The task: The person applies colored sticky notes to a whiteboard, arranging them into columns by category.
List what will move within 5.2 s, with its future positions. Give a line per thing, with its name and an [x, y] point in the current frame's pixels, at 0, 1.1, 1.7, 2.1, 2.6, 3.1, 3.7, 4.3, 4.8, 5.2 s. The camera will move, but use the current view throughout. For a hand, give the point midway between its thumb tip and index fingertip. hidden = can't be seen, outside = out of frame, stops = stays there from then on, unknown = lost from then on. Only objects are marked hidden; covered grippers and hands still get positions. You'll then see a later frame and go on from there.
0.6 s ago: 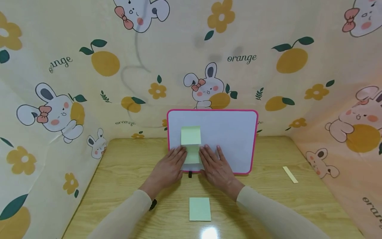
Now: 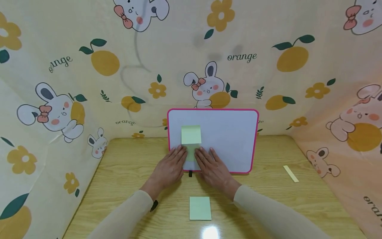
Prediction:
left hand: [189, 160] [190, 162] [192, 160] [191, 161] [190, 166] [189, 168] [191, 176] [202, 201] [210, 215] [208, 217]
right hand: [201, 163] [205, 160] [203, 160] [203, 160] [205, 167] [205, 169] [216, 170] [246, 169] [276, 172] [287, 177]

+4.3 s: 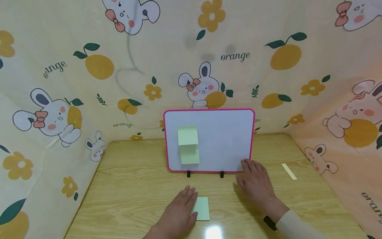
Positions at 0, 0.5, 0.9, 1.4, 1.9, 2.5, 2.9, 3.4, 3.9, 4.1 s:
green square sticky note pad: [201, 208] [200, 208] [197, 207] [188, 206] [175, 204] [169, 203] [169, 202] [167, 199] stops
narrow yellow sticky note pad: [289, 171] [289, 171] [284, 167] [284, 168] [270, 173] [238, 183] [220, 185] [212, 187] [210, 188] [212, 193]
left hand: [200, 202] [208, 216] [206, 217] [197, 218] [183, 215] [177, 211] [177, 210] [179, 208] [184, 204] [195, 203]
right hand: [243, 168] [274, 171] [285, 175] [285, 183] [272, 185] [243, 197] [225, 200] [213, 203] [213, 206] [218, 199]

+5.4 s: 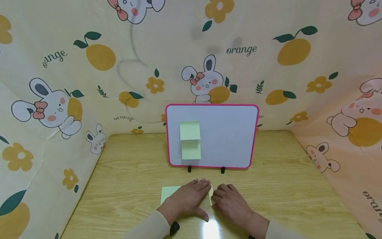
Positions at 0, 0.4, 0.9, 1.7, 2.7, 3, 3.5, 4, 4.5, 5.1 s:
right hand: [217, 203] [217, 201] [219, 201] [216, 201] [216, 202] [218, 199] [220, 193] [219, 191] stops

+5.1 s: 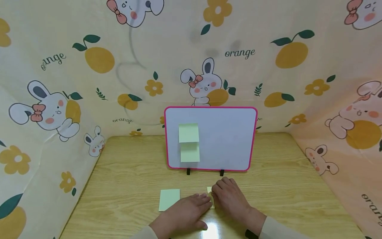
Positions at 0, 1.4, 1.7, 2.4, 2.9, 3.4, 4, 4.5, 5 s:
yellow sticky note strip: [210, 191] [211, 183] [213, 172] [224, 134] [224, 129] [222, 130] stops
left hand: [213, 213] [213, 216] [213, 217] [213, 217] [213, 217] [213, 216] [213, 217] [214, 217] [215, 204]
right hand: [217, 192] [220, 178] [221, 175] [232, 138] [232, 134] [231, 134] [226, 137] [226, 143] [225, 144]

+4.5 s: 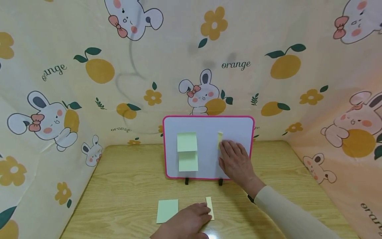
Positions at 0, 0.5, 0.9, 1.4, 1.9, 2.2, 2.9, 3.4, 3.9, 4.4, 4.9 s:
left hand: [213, 227] [213, 214] [218, 159] [223, 147] [221, 145] [222, 144] [224, 148] [220, 146] [223, 148] [219, 149] [213, 169]
right hand: [224, 151] [224, 152] [224, 155] [224, 157] [224, 158] [223, 158] [223, 159] [223, 160] [223, 161] [224, 162] [226, 172]

